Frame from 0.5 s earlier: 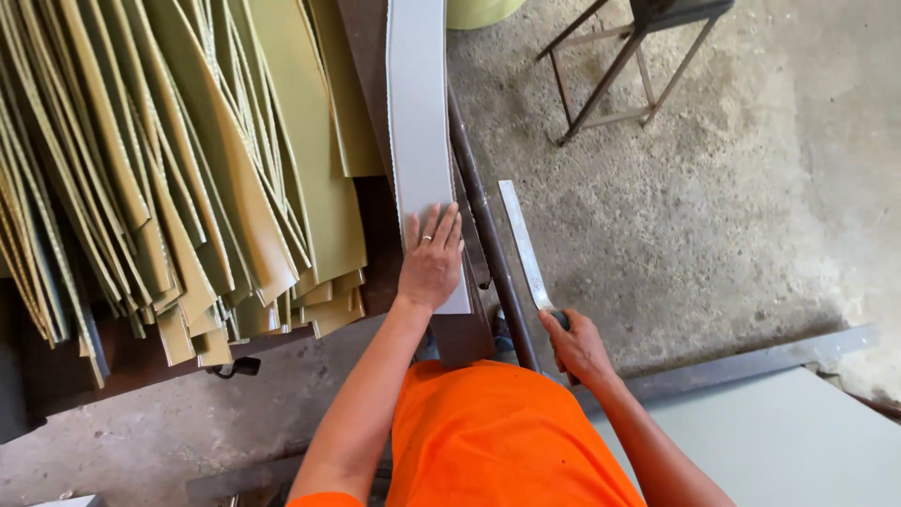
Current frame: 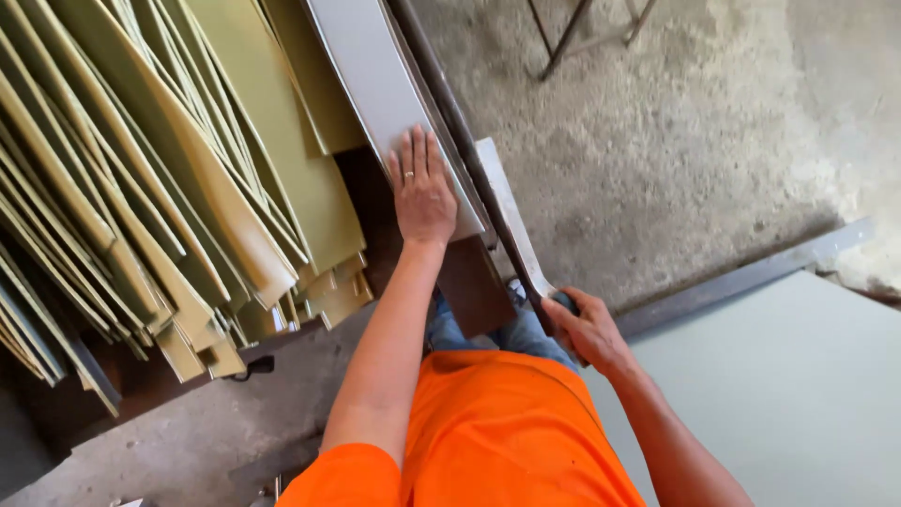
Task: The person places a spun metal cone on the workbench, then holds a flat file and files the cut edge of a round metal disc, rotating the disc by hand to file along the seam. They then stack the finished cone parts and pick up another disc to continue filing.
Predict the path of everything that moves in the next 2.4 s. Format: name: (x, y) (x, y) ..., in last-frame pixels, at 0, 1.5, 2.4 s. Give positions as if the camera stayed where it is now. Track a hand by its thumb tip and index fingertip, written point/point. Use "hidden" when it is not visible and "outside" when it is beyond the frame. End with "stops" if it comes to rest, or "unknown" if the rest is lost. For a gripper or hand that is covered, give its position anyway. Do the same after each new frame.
long gray sheet metal strip: (377, 82) (382, 105) (378, 100)
flat metal bar tool with dark handle: (518, 242) (528, 291) (498, 265)
right hand: (549, 308)/(554, 328) (551, 325)/(556, 352) (523, 303)/(537, 331)

